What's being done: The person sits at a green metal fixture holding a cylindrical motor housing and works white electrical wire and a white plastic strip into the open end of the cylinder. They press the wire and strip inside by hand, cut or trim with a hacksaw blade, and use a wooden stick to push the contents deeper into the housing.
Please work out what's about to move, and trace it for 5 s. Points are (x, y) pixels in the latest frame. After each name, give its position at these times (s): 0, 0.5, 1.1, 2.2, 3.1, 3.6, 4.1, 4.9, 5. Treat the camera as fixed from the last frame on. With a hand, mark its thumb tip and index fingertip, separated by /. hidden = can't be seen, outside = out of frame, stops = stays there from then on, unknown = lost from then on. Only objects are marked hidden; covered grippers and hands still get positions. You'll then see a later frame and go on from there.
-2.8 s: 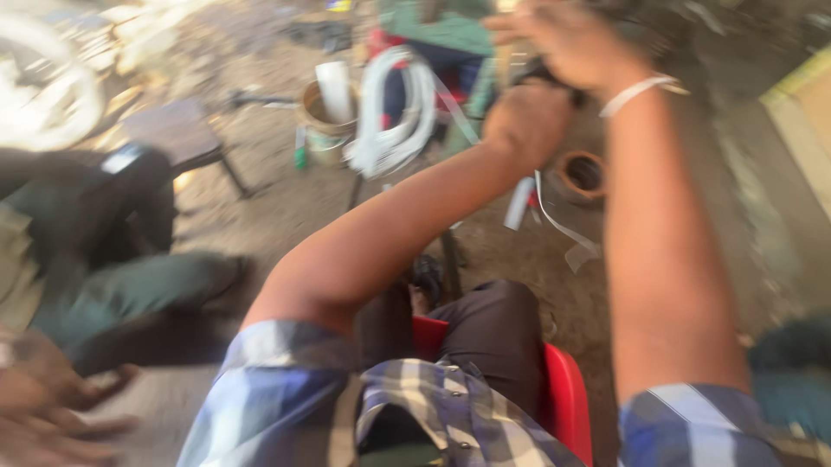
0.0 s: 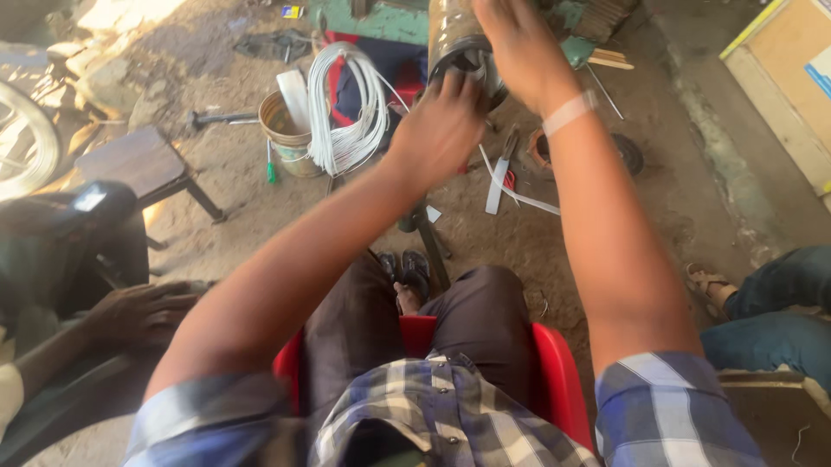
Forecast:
rusty cylindrical motor housing: (460, 32) (480, 18) (474, 13) (470, 30) (479, 9) outside outside outside (467, 1)
green metal swivel fixture: (403, 19) (403, 19) (403, 19) (403, 19) (426, 6) (418, 36) (467, 12) outside outside
coil of white wire: (347, 109) (347, 109) (347, 109) (347, 109) (354, 121) (422, 199) (496, 117) (504, 84) (504, 84)
long white plastic strip: hidden hidden hidden hidden hidden hidden (335, 117) (466, 166) (522, 169)
left hand: (465, 125)/(468, 109) (456, 92)/(446, 59) (441, 17)/(491, 20) (433, 18)/(485, 30) (337, 19)/(321, 4) (464, 142)/(457, 92) (394, 167)/(393, 152) (443, 132)/(470, 80) (467, 136)/(490, 84)

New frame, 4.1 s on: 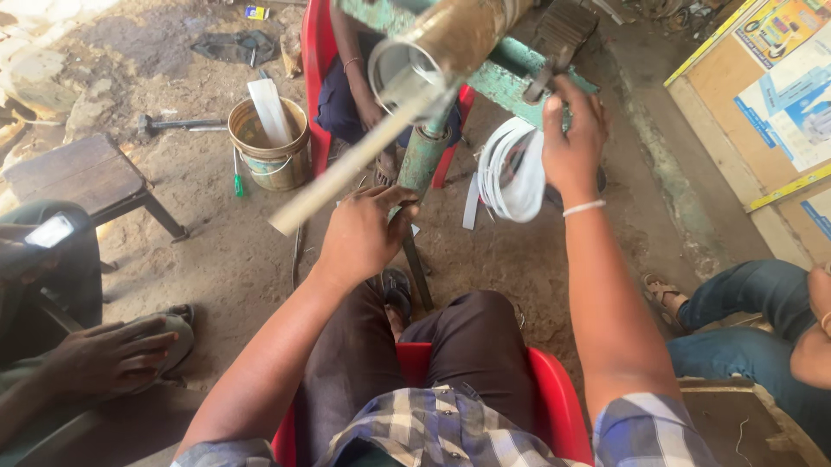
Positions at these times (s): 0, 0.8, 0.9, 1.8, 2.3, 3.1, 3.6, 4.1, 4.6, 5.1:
rusty cylindrical motor housing: (461, 29) (472, 47) (470, 48) (468, 35) (464, 33) (462, 26) (504, 26) (509, 36) (506, 49) (483, 72)
green metal swivel fixture: (487, 67) (432, 45) (431, 43) (429, 44) (430, 42) (487, 64) (527, 96) (466, 95) (460, 84) (456, 84)
coil of white wire: (514, 169) (527, 141) (527, 141) (527, 141) (527, 141) (520, 161) (542, 249) (463, 238) (413, 204) (376, 170)
long white plastic strip: (353, 162) (486, 214) (539, 219) (455, 209) (486, 208) (340, 167) (340, 167) (340, 167) hidden hidden
left hand: (413, 213)/(411, 197) (463, 181)/(493, 135) (486, 185)/(510, 139) (443, 141)/(463, 98) (444, 143)/(445, 124) (374, 224)/(381, 203) (456, 228)/(460, 193) (455, 206)/(454, 165) (393, 142)/(381, 104) (339, 92)/(336, 62)
right hand: (546, 103)/(564, 77) (555, 84)/(570, 69) (551, 86)/(567, 69) (534, 90)/(556, 71) (533, 90)/(554, 72) (514, 127)/(555, 88) (488, 214)/(490, 147) (536, 271)/(536, 198) (496, 304)/(486, 274) (479, 311)/(480, 293)

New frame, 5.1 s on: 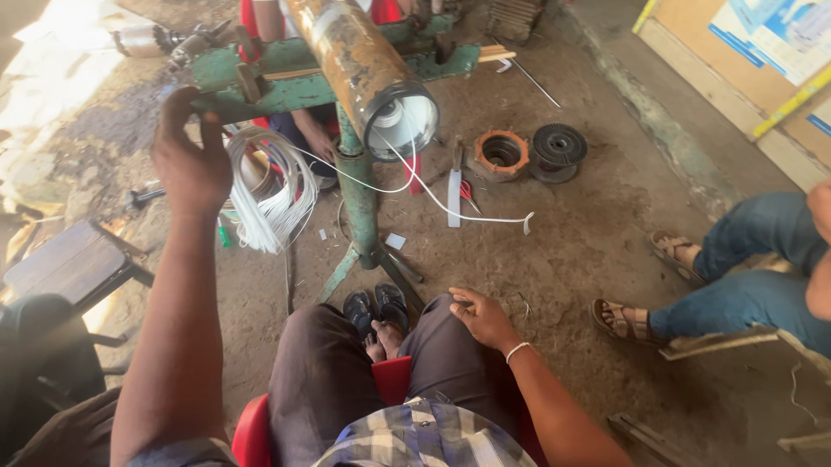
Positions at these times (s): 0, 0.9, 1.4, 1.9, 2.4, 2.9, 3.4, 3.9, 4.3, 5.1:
rusty cylindrical motor housing: (356, 58) (353, 73) (362, 69) (365, 76) (363, 69) (359, 69) (356, 69) (355, 66) (354, 62) (351, 55)
left hand: (209, 117)/(193, 88) (209, 82)/(189, 66) (297, 141)/(268, 97) (347, 154)/(331, 82) (356, 148)/(335, 78) (347, 152)/(328, 80) (348, 153)/(325, 79) (351, 153)/(329, 79) (362, 148)/(337, 76) (359, 152)/(335, 81)
right hand: (452, 306)/(452, 288) (452, 309)/(452, 294) (459, 308)/(460, 295) (458, 311)/(459, 299) (452, 310)/(453, 297) (446, 315)/(448, 301) (444, 318)/(445, 304) (434, 325)/(428, 311) (422, 190)/(421, 178) (399, 175)/(388, 127)

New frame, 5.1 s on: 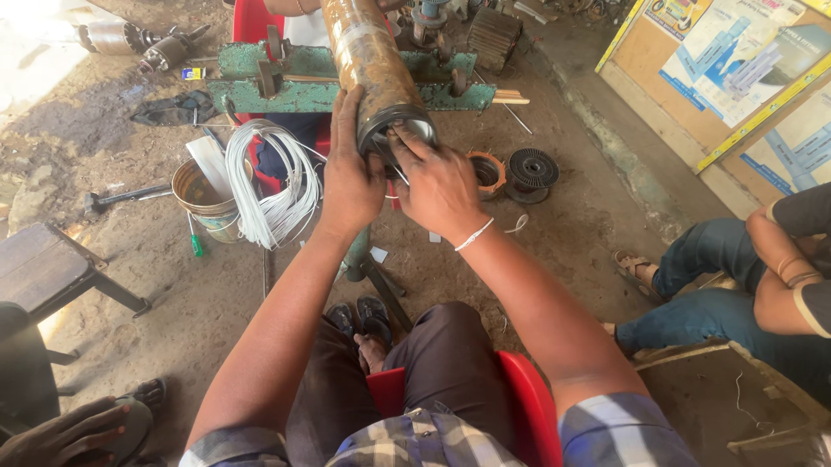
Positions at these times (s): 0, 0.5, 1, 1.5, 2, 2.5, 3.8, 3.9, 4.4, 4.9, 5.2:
rusty cylindrical motor housing: (367, 62) (368, 67) (370, 74) (364, 77) (375, 90) (382, 83) (348, 65) (331, 63) (372, 69) (371, 77) (370, 84)
green metal swivel fixture: (327, 84) (327, 84) (327, 84) (327, 84) (327, 84) (336, 90) (384, 117) (380, 105) (333, 75) (329, 77) (420, 77)
coil of white wire: (273, 182) (273, 182) (273, 182) (273, 182) (273, 182) (280, 195) (447, 247) (438, 217) (402, 165) (416, 171) (416, 171)
long white plastic strip: hidden hidden hidden hidden hidden hidden (96, 164) (96, 164) (96, 164) (301, 174) (347, 121)
left hand: (365, 160)/(348, 87) (381, 170)/(365, 124) (400, 131)/(399, 128) (391, 124)/(387, 127) (332, 170)/(304, 120) (255, 114)/(214, 72) (433, 269)/(441, 241) (420, 280)/(420, 256) (367, 312)/(371, 299) (339, 166)/(340, 144) (344, 138)/(353, 123)
right hand: (402, 185)/(395, 137) (430, 165)/(431, 123) (419, 149)/(422, 78) (407, 150)/(414, 86) unknown

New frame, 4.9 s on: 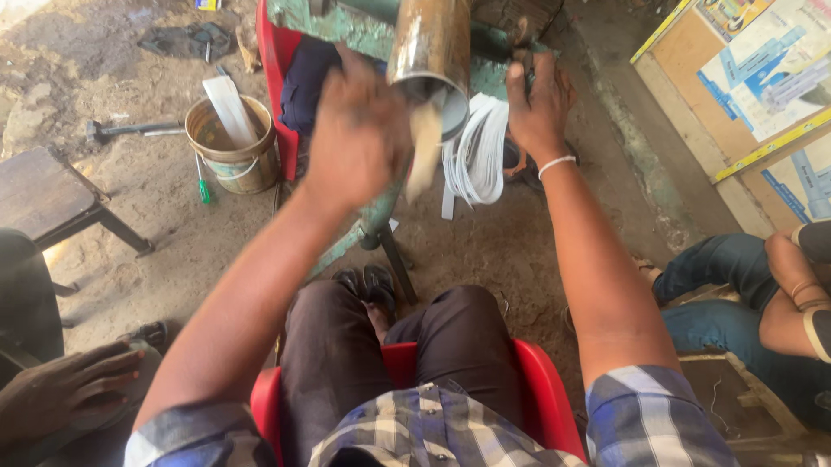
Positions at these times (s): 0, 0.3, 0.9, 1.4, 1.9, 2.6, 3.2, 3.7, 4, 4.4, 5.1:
rusty cylindrical motor housing: (432, 39) (442, 48) (433, 46) (440, 32) (442, 22) (441, 64) (425, 46) (421, 29) (422, 12) (419, 23) (475, 44)
green metal swivel fixture: (387, 32) (484, 47) (472, 58) (396, 25) (391, 23) (492, 69) (386, 30) (387, 24) (458, 60) (554, 90) (431, 98)
coil of white wire: (475, 148) (475, 148) (475, 148) (475, 148) (475, 148) (475, 148) (475, 148) (475, 148) (494, 166) (535, 202) (428, 228)
long white plastic strip: (423, 153) (484, 101) (413, 215) (413, 215) (413, 215) (413, 215) (397, 211) (383, 205) (274, 159) (274, 159) hidden
left hand: (410, 138)/(413, 114) (425, 109)/(438, 94) (402, 163)/(430, 62) (413, 134)/(447, 58) (440, 80)/(467, 42) (432, 70)/(449, 50) (377, 175)/(400, 114) (392, 139)/(380, 152) (337, 182)/(336, 147) (267, 293)/(260, 273) (372, 123)/(379, 85)
right hand: (512, 68)/(523, 62) (506, 64)/(521, 55) (504, 72)/(520, 63) (509, 71)/(526, 63) (509, 68)/(528, 62) (504, 68)/(527, 55) (494, 76)/(522, 60) (487, 75)/(516, 58) (543, 91)/(527, 117) outside (452, 307)/(449, 312)

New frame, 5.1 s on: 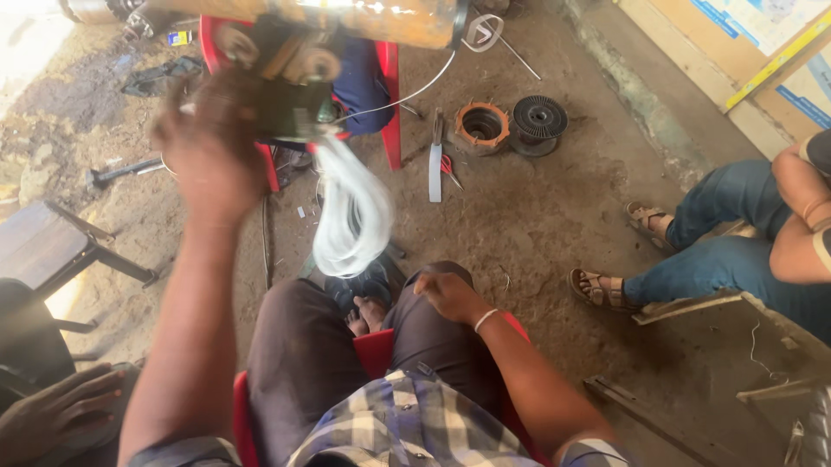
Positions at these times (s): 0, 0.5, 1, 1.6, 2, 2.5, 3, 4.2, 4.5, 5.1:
rusty cylindrical motor housing: (325, 13) (391, 43) (359, 60) (320, 17) (320, 20) (325, 26) (327, 25) (320, 48) stops
green metal swivel fixture: (286, 78) (285, 59) (273, 42) stops
coil of white wire: (351, 210) (260, 181) (225, 142) stops
left hand: (247, 115)/(242, 76) (376, 127)/(352, 77) (337, 103)/(309, 47) (306, 117)/(278, 31) (310, 113)/(280, 32) (328, 90)/(275, 41) (327, 107)/(277, 43) (308, 109)/(263, 51) (315, 144)/(253, 105) (296, 306)/(284, 288)
right hand: (417, 287)/(417, 293) (417, 278)/(417, 277) (419, 280)/(417, 277) (420, 278)/(420, 275) (421, 275)/(421, 275) (423, 275)/(422, 274) (420, 278)/(420, 277) (421, 284)/(421, 281) (423, 276)/(423, 275) (433, 268)/(430, 271)

